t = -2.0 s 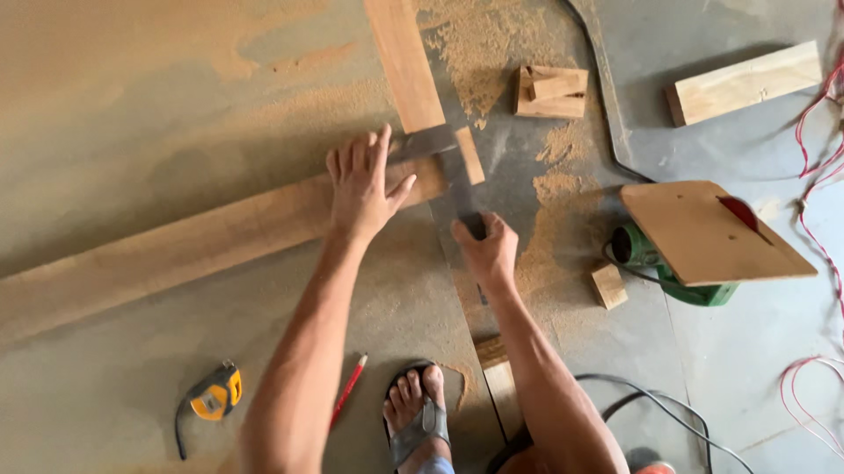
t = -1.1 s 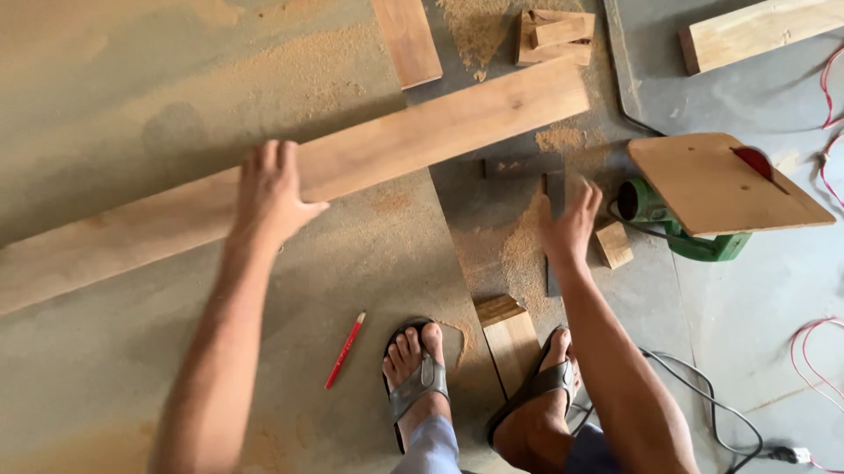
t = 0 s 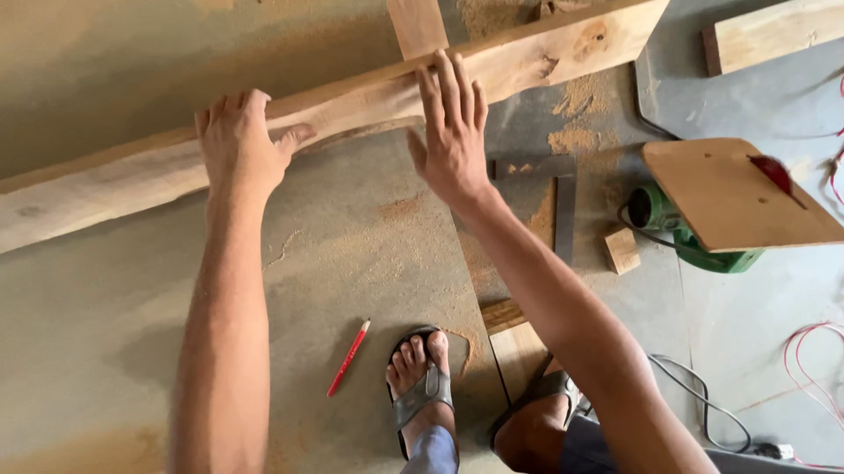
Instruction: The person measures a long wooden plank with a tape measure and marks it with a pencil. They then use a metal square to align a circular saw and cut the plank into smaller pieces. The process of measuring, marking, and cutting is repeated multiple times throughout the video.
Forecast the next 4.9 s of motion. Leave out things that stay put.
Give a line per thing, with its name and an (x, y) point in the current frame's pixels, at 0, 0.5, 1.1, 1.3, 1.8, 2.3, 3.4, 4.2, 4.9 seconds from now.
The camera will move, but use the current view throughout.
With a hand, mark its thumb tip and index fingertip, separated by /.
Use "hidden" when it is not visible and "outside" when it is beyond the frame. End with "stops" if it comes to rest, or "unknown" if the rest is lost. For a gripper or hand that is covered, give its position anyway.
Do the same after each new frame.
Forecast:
long wooden plank: (323, 116) (277, 122) (119, 152) (134, 139) (183, 117) (238, 92) (194, 119) stops
yellow tape measure: (195, 358) (195, 358) (195, 358) (195, 358) (195, 358) (195, 358) (272, 288) (456, 208) (363, 205)
red pencil: (350, 357) (350, 357) (350, 357) (350, 357) (350, 357) (350, 357) (288, 267) (487, 160) (355, 188)
left hand: (315, 134)/(267, 106) (315, 173)/(265, 134) (296, 181)/(237, 148) (306, 175)/(251, 140) (314, 178)/(287, 138) (302, 170)/(286, 137) (292, 270)/(309, 247) outside (114, 224)/(142, 232)
right hand: (413, 128)/(428, 71) (450, 136)/(449, 77) (452, 138)/(464, 79) (461, 138)/(470, 70) (454, 130)/(461, 62) (354, 263)/(366, 264) (291, 274)/(290, 233) (483, 174)/(474, 155) (381, 203)/(383, 189)

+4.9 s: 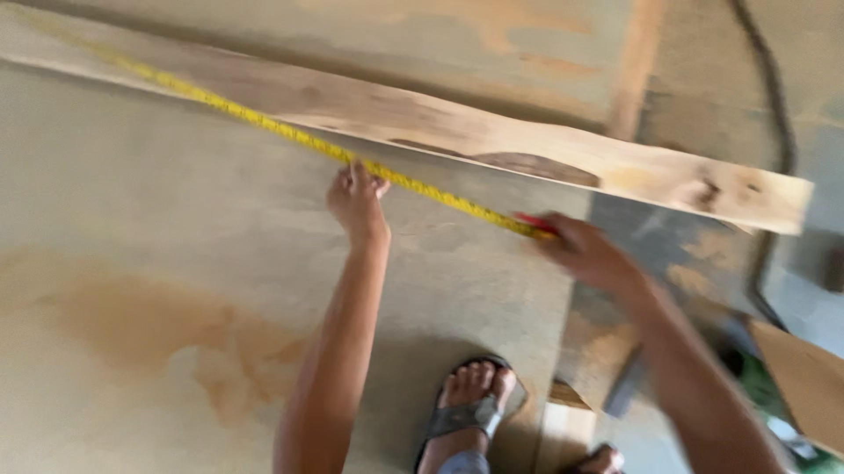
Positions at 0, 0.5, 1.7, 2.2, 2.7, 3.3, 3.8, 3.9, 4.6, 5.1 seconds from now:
yellow tape measure: (549, 234) (654, 221) (524, 156) (542, 150) (624, 162) (627, 158) (627, 158) (626, 164) (520, 252) (530, 260)
red pencil: (534, 222) (663, 207) (518, 138) (535, 129) (629, 139) (631, 132) (631, 134) (625, 143) (515, 233) (518, 241)
left hand: (359, 157)/(368, 173) (219, 92)/(226, 101) (284, 96)/(289, 122) (289, 94)/(283, 117) (292, 93)/(288, 109) (296, 90)/(296, 108) (295, 91)/(295, 107) (294, 91)/(289, 110) (456, 238)/(461, 252) (455, 293)/(463, 298)
right hand: (542, 244)/(541, 237) (655, 223)/(653, 215) (520, 154)/(523, 148) (533, 150)/(543, 138) (609, 165)/(626, 153) (612, 159)/(629, 152) (612, 161)/(633, 150) (612, 169)/(634, 158) (509, 255)/(526, 252) (518, 262)/(538, 251)

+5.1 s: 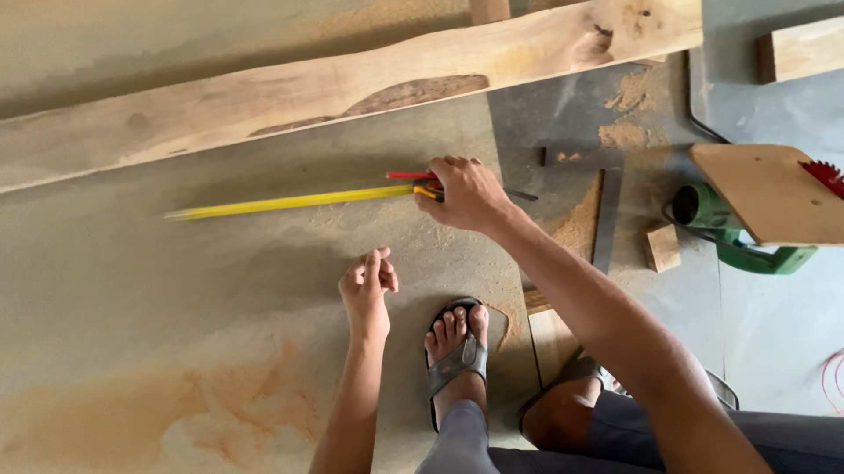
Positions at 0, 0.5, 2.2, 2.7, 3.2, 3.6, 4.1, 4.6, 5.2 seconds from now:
long wooden plank: (350, 87) (350, 87) outside outside outside (381, 112) (361, 159) (343, 170) (366, 175)
yellow tape measure: (429, 190) (392, 261) (351, 303) stops
red pencil: (411, 175) (378, 227) (368, 253) stops
left hand: (375, 254)/(388, 254) (316, 247)/(323, 238) unknown
right hand: (420, 196)/(436, 177) (379, 244)/(391, 220) unknown

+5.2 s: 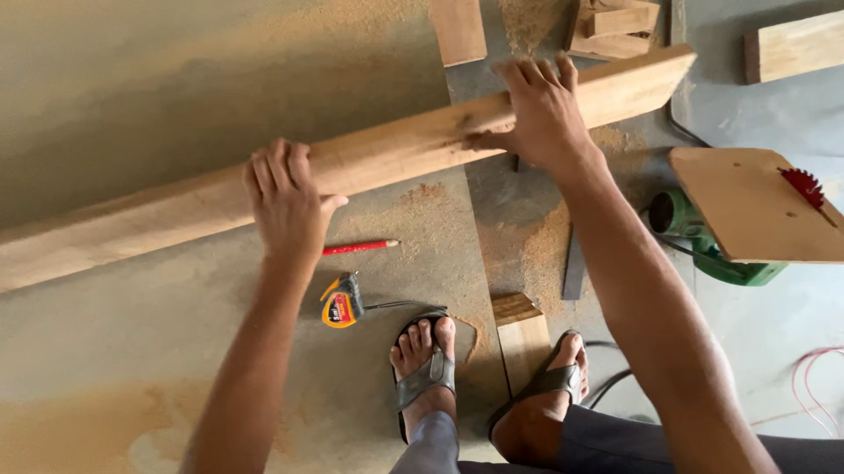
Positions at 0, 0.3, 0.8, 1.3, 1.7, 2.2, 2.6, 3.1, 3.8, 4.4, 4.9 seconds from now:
long wooden plank: (343, 165) (338, 198) (341, 184) (338, 173) (327, 177) (337, 181) (338, 130) (334, 128) (313, 186) (346, 186) (341, 179)
metal try square: (575, 257) (575, 257) (575, 257) (575, 257) (575, 257) (575, 257) (575, 257) (575, 257) (575, 257) (604, 190) (624, 205)
left hand: (349, 200)/(300, 144) (336, 216)/(310, 188) (321, 216)/(310, 163) (305, 210)/(308, 158) (291, 216)/(289, 161) (285, 224)/(284, 164) (251, 162)/(213, 141) (262, 165)/(216, 141) (278, 259)/(245, 215) (439, 225)/(424, 182) (429, 191)/(418, 121)
right hand: (468, 144)/(500, 71) (477, 162)/(506, 138) (515, 157)/(511, 105) (506, 141)/(498, 106) (486, 164)/(478, 120) (485, 150)/(479, 119) (442, 113)/(453, 69) (441, 110)/(452, 77) (469, 180)/(465, 117) (576, 206)/(589, 209) (608, 242)/(615, 250)

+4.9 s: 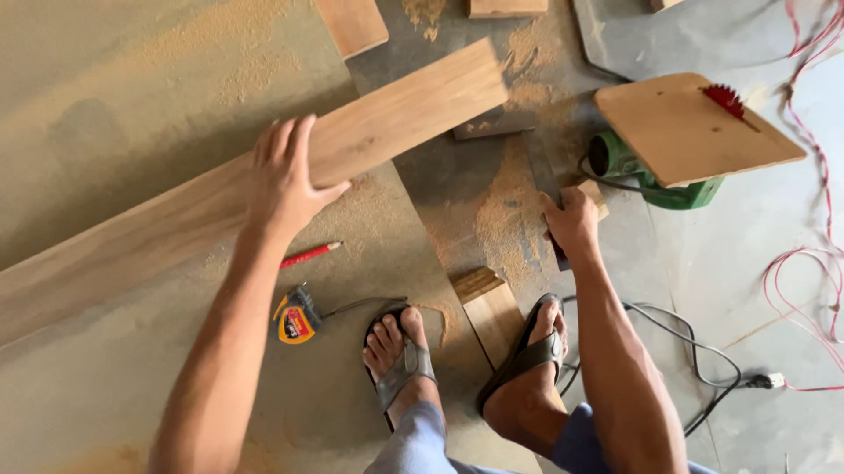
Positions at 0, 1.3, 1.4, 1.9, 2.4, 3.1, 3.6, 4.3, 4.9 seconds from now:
long wooden plank: (244, 191) (267, 152) (273, 151) (275, 147) (281, 146) (257, 151) (205, 150) (145, 154) (146, 163)
metal try square: (538, 158) (425, 71) (427, 72) (427, 75) (432, 73) (428, 82) (411, 82) (407, 87) (407, 91)
green circular saw with wooden base: (683, 141) (683, 141) (683, 141) (683, 141) (683, 141) (680, 107) (678, 33) (523, 108) (519, 105)
left hand: (345, 184)/(309, 115) (375, 67)/(345, 40) (375, 67)/(345, 42) (374, 67)/(346, 39) (400, 145)/(359, 31) (393, 134)/(364, 30) (384, 136)/(353, 29) stops
right hand: (544, 198)/(555, 204) (446, 136)/(452, 103) (445, 136)/(451, 103) (446, 137)/(450, 103) (448, 140)/(454, 108) (702, 145)/(691, 127) (741, 14)/(728, 13) (526, 136)/(532, 129) (524, 122)/(530, 120)

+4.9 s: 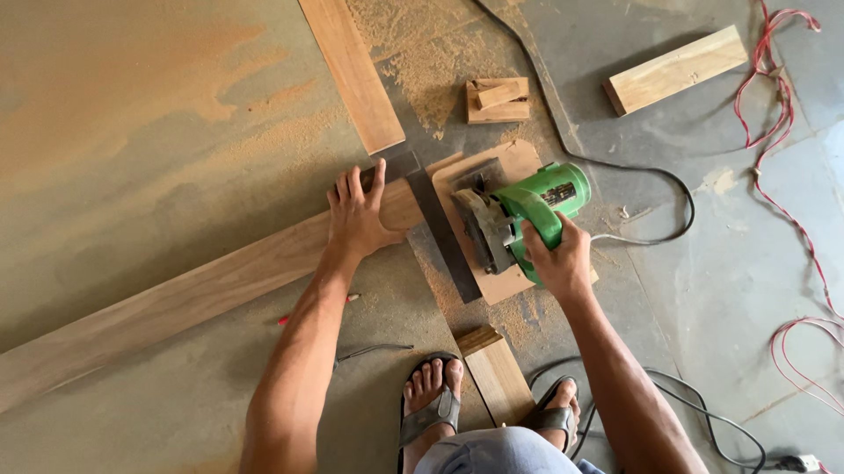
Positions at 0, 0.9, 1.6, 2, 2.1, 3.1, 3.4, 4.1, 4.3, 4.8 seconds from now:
long wooden plank: (231, 278) (222, 288) (235, 285) (258, 273) (269, 269) (302, 272) (312, 249) (302, 245) (291, 251) (326, 249)
metal try square: (429, 204) (433, 210) (440, 212) (434, 202) (432, 201) (437, 203) (498, 186) (514, 248) stops
green circular saw with wooden base: (518, 217) (502, 187) (499, 165) (505, 138) (525, 163) (628, 171) stops
thin wooden offcut: hidden hidden hidden hidden hidden (470, 170) (470, 170) (470, 170) (477, 134) (443, 75)
left hand: (405, 239)/(381, 162) (407, 242)/(382, 166) (411, 244)/(388, 167) (410, 240)/(387, 163) (409, 236)/(385, 160) (411, 183)/(388, 163) (485, 196)/(461, 179) (429, 207)/(394, 164) (427, 207)/(392, 167) (435, 206)/(403, 168)
right hand: (525, 223)/(529, 219) (513, 184)/(517, 183) (510, 149)/(511, 159) (535, 125)/(528, 119) (562, 146)/(552, 142) (679, 235)/(666, 234) (522, 205)/(533, 193) (468, 201)/(474, 164) (467, 165)/(478, 141) (570, 236)/(585, 229)

